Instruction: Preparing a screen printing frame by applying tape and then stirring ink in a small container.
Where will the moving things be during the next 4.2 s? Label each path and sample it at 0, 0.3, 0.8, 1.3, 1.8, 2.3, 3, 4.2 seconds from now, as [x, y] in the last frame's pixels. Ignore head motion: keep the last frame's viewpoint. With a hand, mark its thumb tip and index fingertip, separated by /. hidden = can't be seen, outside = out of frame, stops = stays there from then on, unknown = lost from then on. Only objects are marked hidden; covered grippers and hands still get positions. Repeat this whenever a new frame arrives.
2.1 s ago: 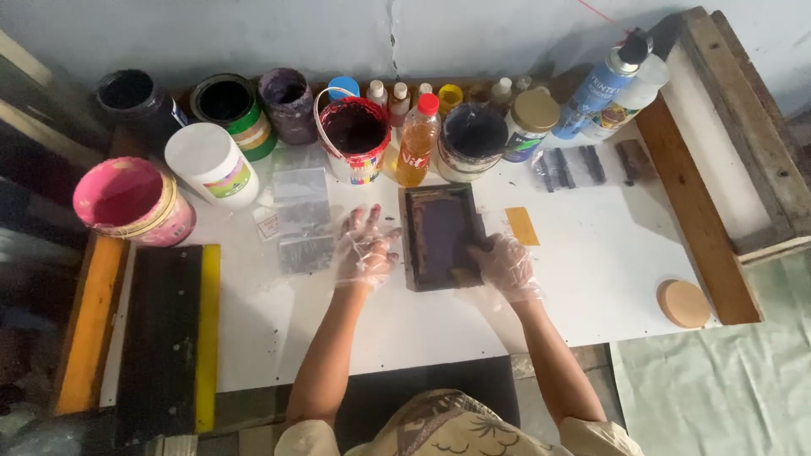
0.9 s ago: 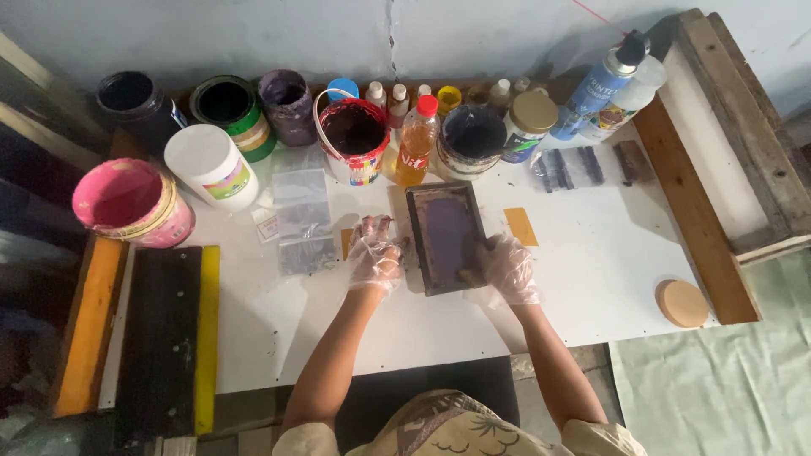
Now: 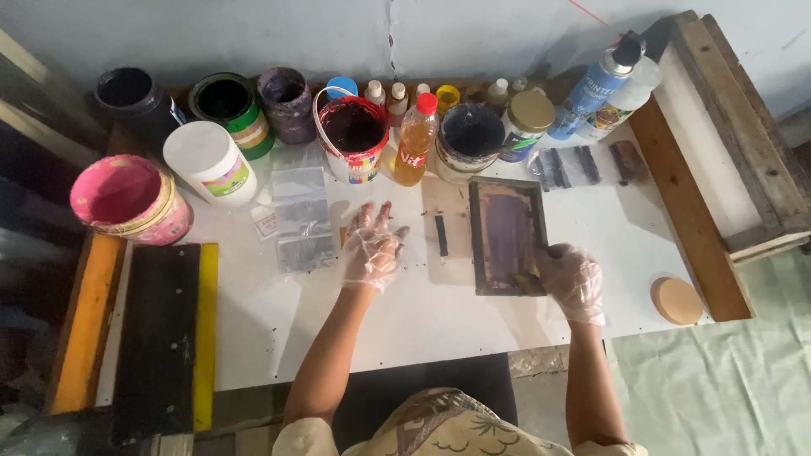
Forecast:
small wooden screen printing frame: [508, 237] [455, 250] [403, 241] [399, 237] stops
small yellow squeegee: [523, 280] [478, 291] [424, 279] [420, 275] [419, 275] [418, 276] [418, 275] [403, 245]
left hand: [399, 248]/[406, 232] [368, 232]/[369, 222] [375, 238]/[359, 237] [355, 231]/[342, 222] [365, 231]/[349, 231] [354, 231]/[346, 224] [393, 290]/[368, 218] [369, 248]/[375, 217]
right hand: [536, 255]/[543, 258] [482, 260]/[488, 263] [433, 248]/[441, 253] [430, 243]/[438, 249] [431, 246]/[442, 250] [428, 240]/[442, 253] [414, 288]/[421, 272] [395, 246]/[403, 247]

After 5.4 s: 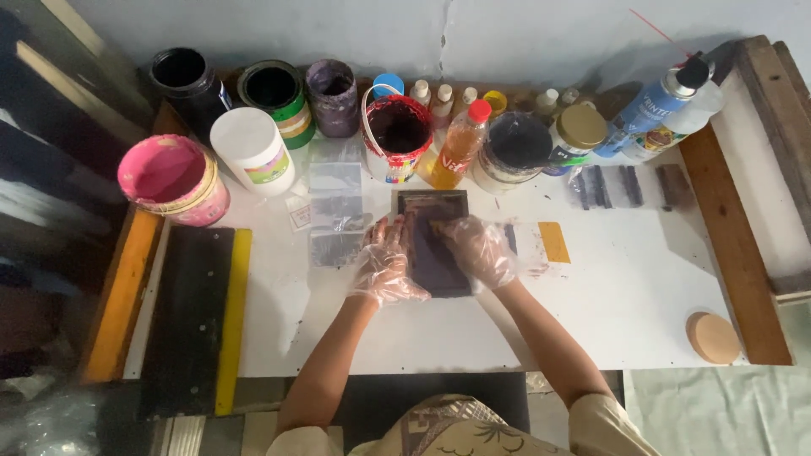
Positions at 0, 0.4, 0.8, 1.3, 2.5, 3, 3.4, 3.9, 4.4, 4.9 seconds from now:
small yellow squeegee: [437, 227] [446, 251] [431, 218] [450, 260] [438, 223] [452, 255] [441, 221] [444, 274] [445, 283] [445, 282]
left hand: [408, 251]/[421, 222] [424, 296]/[411, 226] [412, 259]/[418, 220] [421, 286]/[412, 217] [419, 269]/[417, 220] [420, 274]/[415, 228] [416, 263]/[419, 221] [426, 298]/[407, 225] [416, 262]/[410, 222] [405, 259]/[415, 225]
right hand: [442, 237]/[450, 230] [443, 252]/[443, 246] [425, 221]/[428, 214] [446, 262]/[444, 256] [437, 238]/[443, 230] [445, 245]/[453, 235] [445, 238]/[447, 230] [448, 278]/[453, 268] [445, 297]/[445, 286] [471, 267]/[473, 263]

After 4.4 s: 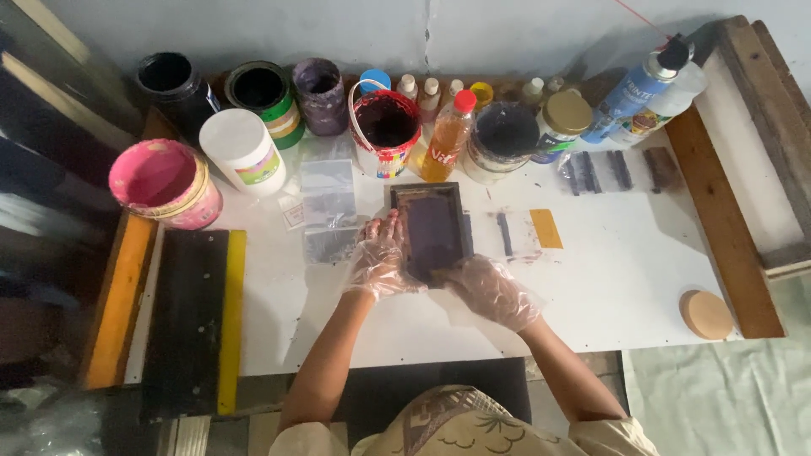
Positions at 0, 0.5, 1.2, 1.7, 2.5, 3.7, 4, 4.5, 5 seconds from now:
small wooden screen printing frame: [428, 236] [430, 236] [427, 235] [428, 235] [430, 233] [490, 240] [452, 248] [326, 275] [256, 312]
small yellow squeegee: [440, 275] [440, 274] [440, 274] [440, 274] [445, 270] [505, 283] [474, 292] [354, 319] [279, 362]
left hand: [410, 255]/[402, 215] [399, 252]/[407, 218] [382, 243]/[374, 224] [392, 240]/[367, 200] [387, 247]/[358, 197] [384, 234]/[360, 195] [374, 217]/[369, 203] [297, 338]/[283, 325] [209, 378]/[202, 386]
right hand: [440, 287]/[440, 277] [464, 256]/[466, 253] [456, 258]/[472, 255] [456, 256]/[470, 254] [457, 249]/[468, 252] [520, 262]/[525, 266] [486, 269]/[495, 265] [365, 291]/[376, 284] [287, 343]/[302, 335]

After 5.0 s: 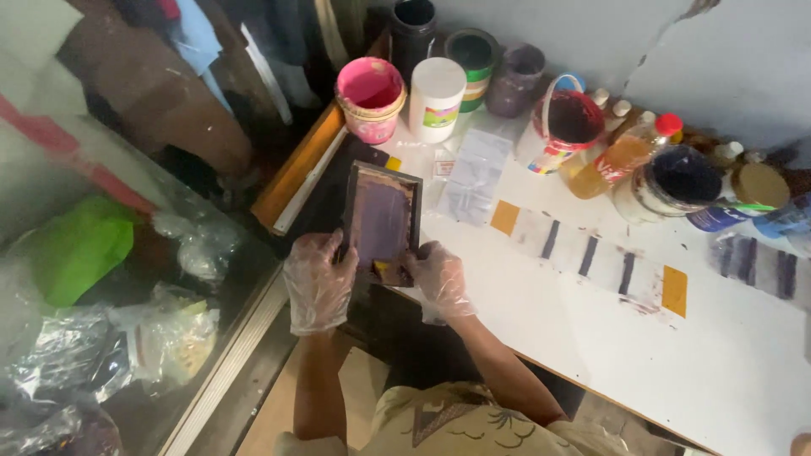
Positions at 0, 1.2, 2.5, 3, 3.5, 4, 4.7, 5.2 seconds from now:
small wooden screen printing frame: [383, 225] [370, 226] [408, 214] stops
small yellow squeegee: [387, 270] [350, 269] [338, 271] stops
clear plastic strip with dark stripes: [588, 256] [588, 256] [593, 250] [597, 247] [620, 243] [732, 280] outside [804, 307]
left hand: [348, 245]/[342, 248] [341, 223]/[329, 209] [526, 216]/[528, 203] [545, 206]/[544, 202] [559, 197]/[562, 183] [661, 236]/[669, 218] [720, 244]/[724, 228] [727, 297]/[719, 289]
right hand: [404, 256]/[414, 259] [410, 255]/[423, 259] [677, 258]/[683, 255] [671, 255]/[674, 254] [703, 262]/[696, 268] outside outside outside

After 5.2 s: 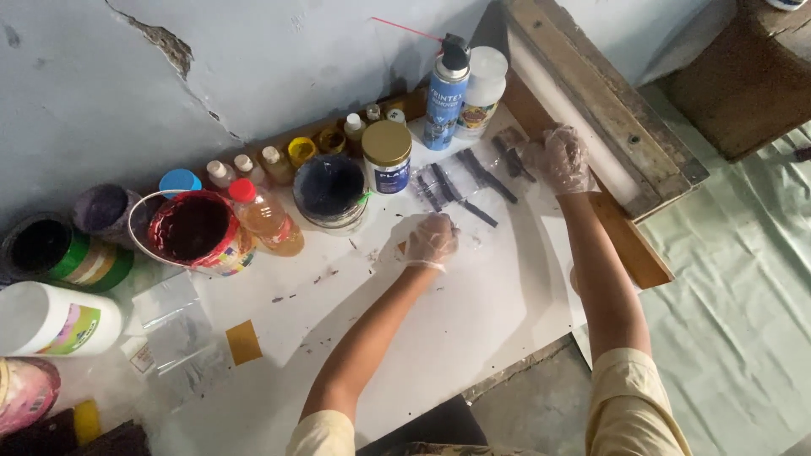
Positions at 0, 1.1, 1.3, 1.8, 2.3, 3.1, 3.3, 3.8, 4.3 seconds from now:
clear plastic strip with dark stripes: [498, 196] [471, 173] [470, 172] [471, 176] [470, 183] stops
left hand: [457, 234]/[448, 233] [408, 186]/[407, 192] [408, 184]/[408, 189] [414, 200]/[412, 208] [448, 254]/[438, 255] [270, 326]/[269, 319] [277, 321]/[279, 312] [268, 321]/[271, 321] [276, 321]/[275, 345]
right hand: [535, 136]/[541, 139] [512, 119]/[522, 122] [509, 119]/[519, 120] [507, 131]/[517, 123] [501, 153]/[503, 148] [291, 332]/[287, 325] [284, 331]/[280, 324] [284, 335]/[279, 327] [290, 332]/[287, 319]

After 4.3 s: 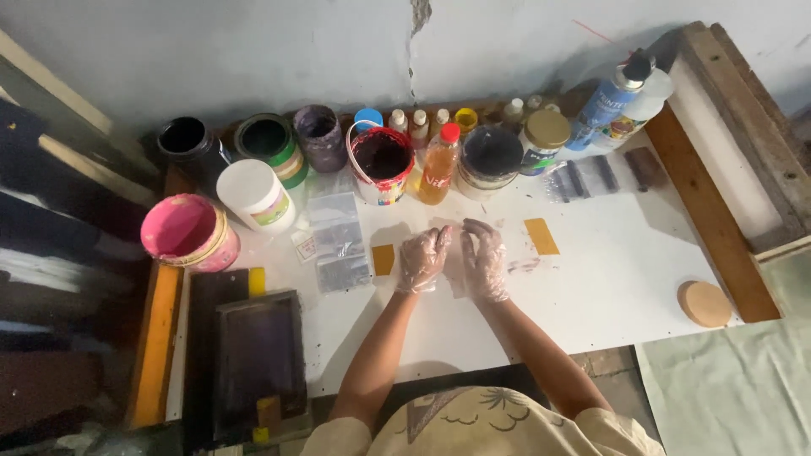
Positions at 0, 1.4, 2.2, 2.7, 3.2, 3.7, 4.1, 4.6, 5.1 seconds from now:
small tub of dark ink: [489, 158] [494, 176] [494, 181] [495, 186] stops
green-handled spatula: hidden [508, 223] [516, 232] [512, 243] [517, 248] [517, 249] [517, 244] [523, 235] [522, 242]
left hand: [450, 225]/[438, 245] [481, 200]/[463, 185] [482, 197]/[473, 192] [442, 209]/[473, 195] [457, 210]/[480, 192] [453, 212]/[473, 194] [490, 203]/[474, 194] [486, 206]/[476, 197] [464, 204]/[467, 195]
right hand: [464, 234]/[467, 222] [497, 219]/[503, 204] [504, 222]/[508, 212] [501, 234]/[503, 224] [499, 234]/[507, 226] [501, 233]/[509, 226] [503, 230]/[510, 224] [516, 220]/[521, 217] [509, 229]/[513, 224]

